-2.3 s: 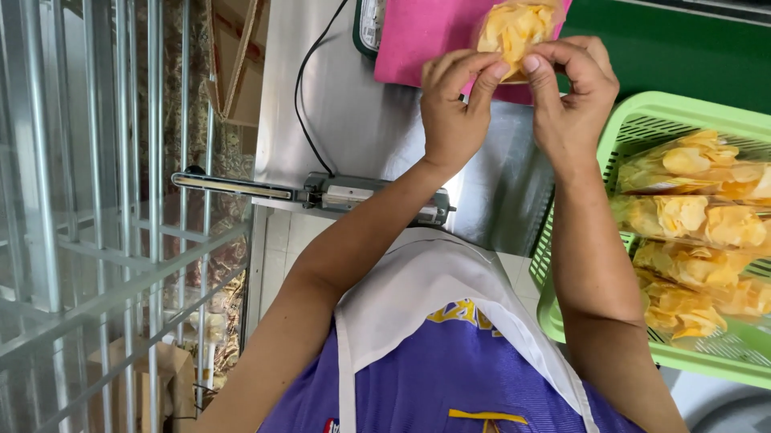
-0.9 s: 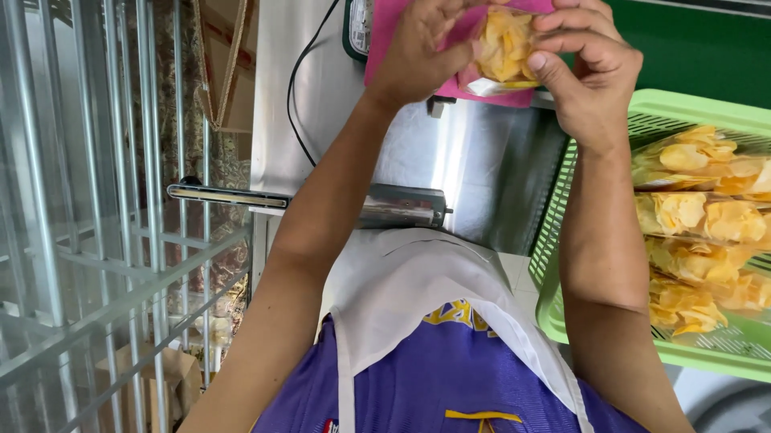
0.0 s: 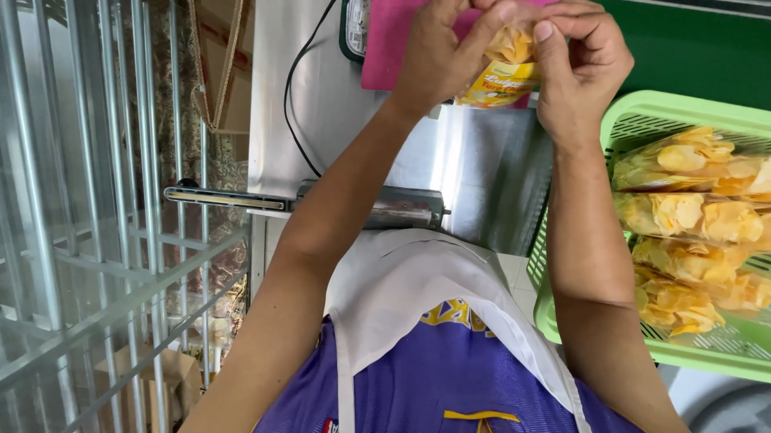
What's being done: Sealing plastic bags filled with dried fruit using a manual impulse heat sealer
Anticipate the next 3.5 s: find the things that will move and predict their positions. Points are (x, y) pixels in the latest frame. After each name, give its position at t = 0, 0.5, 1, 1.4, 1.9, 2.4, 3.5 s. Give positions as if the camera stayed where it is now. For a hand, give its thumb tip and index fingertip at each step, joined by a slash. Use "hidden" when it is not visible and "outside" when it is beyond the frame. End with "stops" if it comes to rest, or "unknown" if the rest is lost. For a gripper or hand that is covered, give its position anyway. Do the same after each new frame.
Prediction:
clear bag of dried fruit with yellow label: (504, 66) (507, 64) (508, 64) (505, 64) (505, 66) (507, 80) (383, 195)
left hand: (510, 10)/(488, 24) (513, 21)/(504, 29) (508, 19)/(522, 17) (504, 26)/(509, 14) (502, 29)/(506, 23) (494, 45)/(465, 66) (356, 200)/(362, 204)
right hand: (546, 22)/(551, 31) (535, 25)/(570, 3) (545, 26)/(549, 24) (546, 30)/(548, 24) (546, 36)/(550, 32) (546, 46)/(558, 56) (399, 210)/(390, 213)

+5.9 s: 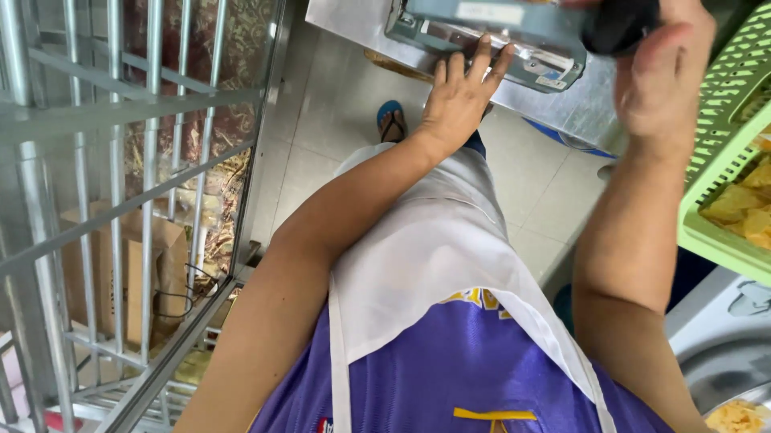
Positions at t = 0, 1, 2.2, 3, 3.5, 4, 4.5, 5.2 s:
clear bag of dried fruit with yellow label: hidden (536, 4) outside outside outside outside (544, 3) outside
gray impulse heat sealer with hinged arm: hidden (491, 33) (491, 36) (497, 35) (453, 20) (418, 10) stops
left hand: (470, 85)/(512, 45) (483, 86)/(511, 49) (482, 86)/(511, 52) (484, 84)/(512, 49) (474, 79)/(493, 58) (489, 83)/(506, 55) (510, 37)/(510, 23) outside

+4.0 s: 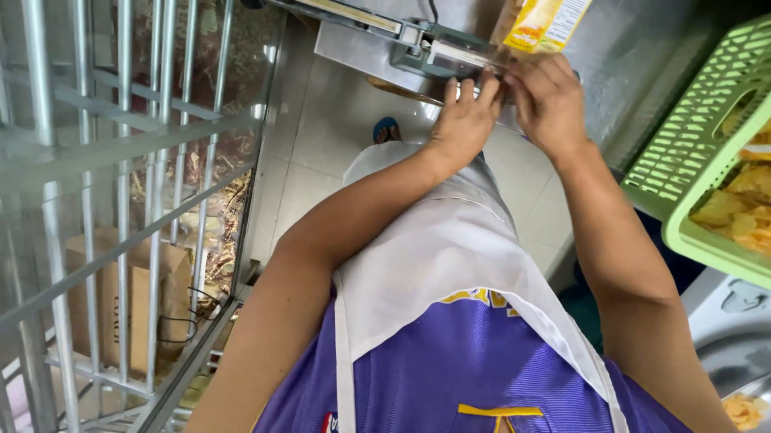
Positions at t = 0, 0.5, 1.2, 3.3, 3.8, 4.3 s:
left hand: (489, 105)/(504, 80) (509, 65)/(508, 52) (559, 10)/(541, 13) outside (714, 58)/(736, 35) outside
right hand: (504, 73)/(501, 65) (533, 75)/(529, 72) (546, 77)/(534, 66) (647, 111)/(661, 93) outside outside

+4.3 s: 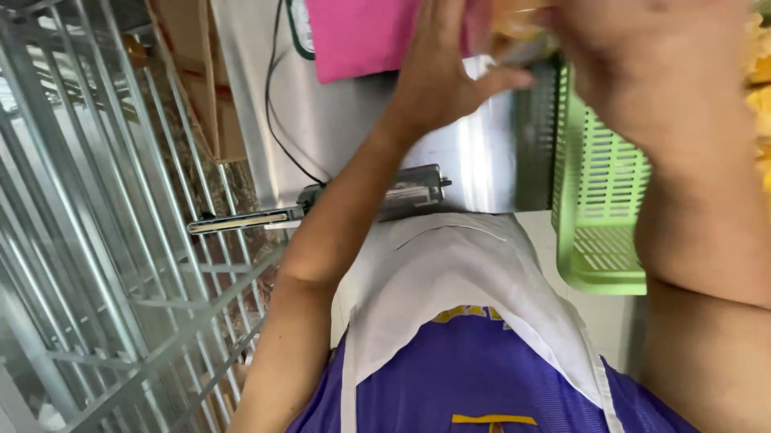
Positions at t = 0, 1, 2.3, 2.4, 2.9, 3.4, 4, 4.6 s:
clear bag of dried fruit with yellow label: (518, 26) outside outside outside (399, 3) (360, 14) (348, 22) (344, 10)
left hand: (527, 79)/outside (472, 32)/outside (447, 19)/outside (446, 19)/outside (421, 17)/outside (394, 7)/outside outside (386, 25)/(382, 25)
right hand: (553, 11)/(550, 41) (404, 20)/outside (424, 36)/outside (425, 33)/outside (420, 29)/outside (408, 1)/outside (395, 2)/outside (403, 21)/(408, 18)

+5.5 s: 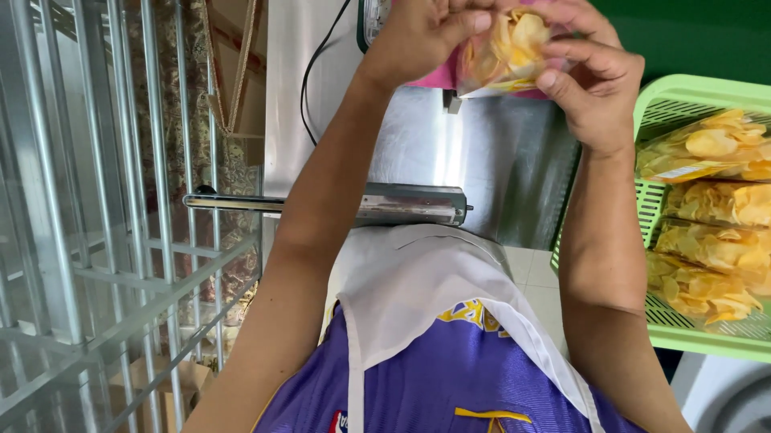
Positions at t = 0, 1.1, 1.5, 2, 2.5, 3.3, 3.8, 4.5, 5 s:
clear bag of dried fruit with yellow label: (506, 51) (519, 57) (522, 55) (528, 52) (522, 53) (521, 68) (527, 66) (526, 67) (513, 69)
left hand: (490, 24)/(505, 5) (522, 26)/(523, 30) (537, 50)/(515, 46) (520, 32)/(520, 23) (519, 46)/(512, 29) (534, 55)/(533, 41) (540, 36)/(546, 19) (535, 39)/(525, 36) (537, 31)/(539, 40)
right hand: (538, 71)/(544, 51) (550, 38)/(551, 39) (560, 27)/(555, 37) (548, 56)/(554, 52) (541, 68)/(554, 61) (544, 46)/(541, 48) (552, 34)/(571, 18) (572, 31)/(573, 21) (537, 26)/(550, 21)

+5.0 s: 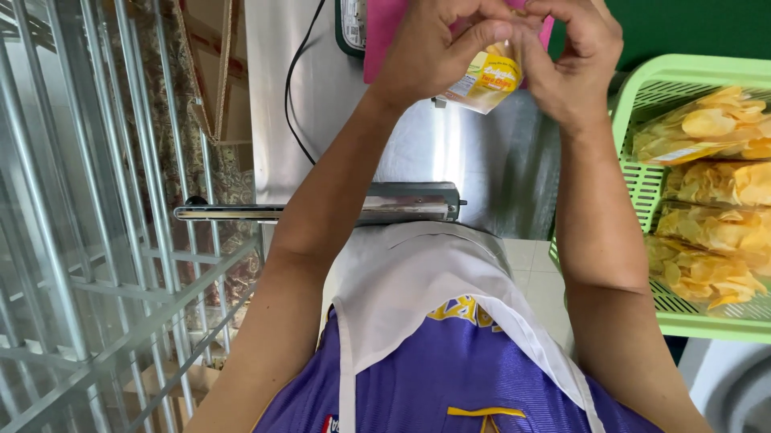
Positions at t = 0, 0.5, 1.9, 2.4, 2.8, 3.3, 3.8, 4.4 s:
clear bag of dried fruit with yellow label: (492, 66) (500, 56) (491, 84) (440, 179) (405, 178) (387, 199) (377, 205) (374, 205)
left hand: (511, 26)/(515, 35) (505, 17)/(489, 31) unknown
right hand: (514, 19)/(527, 13) (527, 36)/(537, 12) (535, 35)/(563, 63) (479, 146)/(474, 152) (430, 184)/(423, 190) (406, 208)/(404, 215) (397, 215)/(389, 221) (392, 218)/(384, 221)

